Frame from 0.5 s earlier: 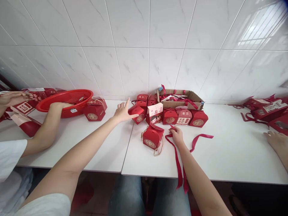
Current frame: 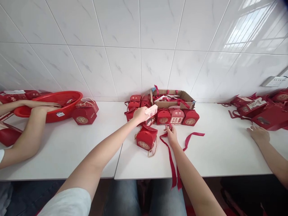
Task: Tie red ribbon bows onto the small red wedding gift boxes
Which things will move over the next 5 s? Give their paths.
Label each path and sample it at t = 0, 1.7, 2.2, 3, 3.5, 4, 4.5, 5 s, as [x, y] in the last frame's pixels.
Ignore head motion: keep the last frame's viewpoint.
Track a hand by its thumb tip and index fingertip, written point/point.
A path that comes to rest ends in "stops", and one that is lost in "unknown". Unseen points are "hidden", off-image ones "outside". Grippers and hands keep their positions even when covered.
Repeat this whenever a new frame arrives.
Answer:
pink and red cartoon couple gift box: [151, 115] [195, 146] [194, 146] [195, 146] [195, 146] [194, 145] [175, 128] [169, 123]
red gift box with round gold emblem: [84, 114] [117, 116] [135, 118] [138, 117] stops
red double-happiness box with rope handle: [92, 105] [92, 105] [92, 105] [110, 117] [122, 115] stops
long red satin ribbon: [174, 165] [189, 179] [188, 179] [189, 179] [189, 180] [188, 180] [184, 169] [177, 182]
left hand: [150, 116]/[148, 111] [124, 119]/[108, 112] [139, 123]/[129, 112] [118, 124]/[101, 123] [132, 122]/[119, 115] [134, 124]/[116, 112] [134, 123]/[117, 112] [131, 121]/[112, 113]
right hand: [166, 127]/[166, 126] [194, 148]/[203, 154] [194, 147]/[203, 154] [194, 148]/[203, 154] [194, 147]/[203, 153] [194, 146]/[203, 153] [174, 131]/[181, 134] [166, 130]/[172, 130]

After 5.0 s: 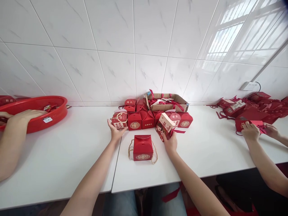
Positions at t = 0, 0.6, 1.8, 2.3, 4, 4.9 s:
pink and red cartoon couple gift box: [165, 127] [180, 131] [189, 126] [165, 136] [157, 131] [157, 131]
long red satin ribbon: [178, 188] [179, 192] [184, 188] hidden [180, 154] [180, 154]
right hand: [164, 134]/[169, 134] [179, 138]/[185, 139] [187, 132]/[192, 134] [168, 143]/[170, 138] [164, 97]/[165, 98] [176, 84]/[179, 85]

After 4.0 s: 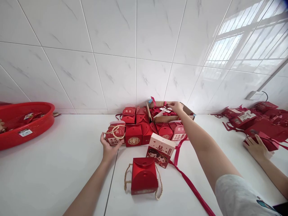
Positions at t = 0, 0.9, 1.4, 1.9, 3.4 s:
short dark red handle strap: hidden [187, 99] outside hidden outside
left hand: [123, 141]/[103, 132] [122, 141]/[103, 133] outside unknown
right hand: [168, 105]/[169, 107] [188, 95]/[191, 95] outside unknown

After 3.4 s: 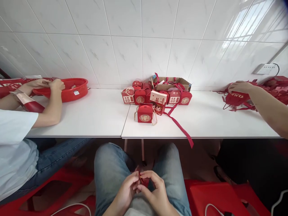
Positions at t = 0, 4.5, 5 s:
right hand: [140, 185]/[142, 179] [188, 121]/[189, 123] [191, 125]/[190, 124]

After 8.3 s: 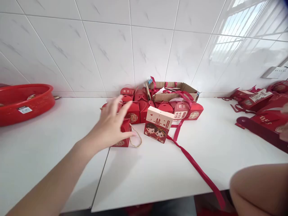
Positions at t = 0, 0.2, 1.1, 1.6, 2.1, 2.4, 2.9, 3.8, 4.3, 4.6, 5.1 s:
pink and red cartoon couple gift box: [158, 125] [158, 125] [156, 130] [157, 130] [157, 130] [157, 130] [156, 130] [162, 129] [157, 124] [155, 124] [153, 126]
short dark red handle strap: hidden [194, 133] [162, 116] [158, 118] [158, 119] [156, 118] [158, 118] [160, 114] [152, 115] [150, 117] [144, 109]
left hand: [136, 132]/[132, 103] [158, 127]/[159, 102] [155, 117]/[151, 122] [154, 117]/[148, 122] [154, 118]/[146, 122] [154, 119]/[148, 124] [151, 119]/[147, 123] [162, 124]/[158, 125] [143, 115]/[145, 118] [141, 122]/[142, 125] [135, 106]/[134, 109]

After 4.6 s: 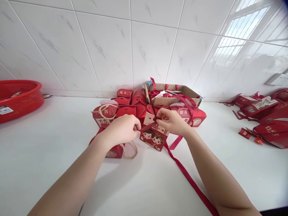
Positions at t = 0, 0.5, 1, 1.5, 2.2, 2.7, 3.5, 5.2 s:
pink and red cartoon couple gift box: [154, 132] [150, 134] [142, 140] [140, 130] [143, 129] [146, 130] [150, 127] hidden
short dark red handle strap: [148, 126] [141, 117] [142, 119] [150, 131] [150, 128] [149, 123] [150, 135] hidden
left hand: [137, 132]/[139, 135] [132, 113]/[130, 116] [137, 107]/[136, 106] [144, 123]/[149, 123] [150, 124]/[154, 121] [149, 123]/[155, 120] [153, 129]/[155, 131] [83, 90]/[80, 68]
right hand: [159, 121]/[159, 121] [155, 127]/[154, 125] [154, 132]/[149, 134] [158, 133]/[152, 139] [159, 130]/[153, 134] [160, 125]/[154, 127] [156, 131]/[153, 123] unknown

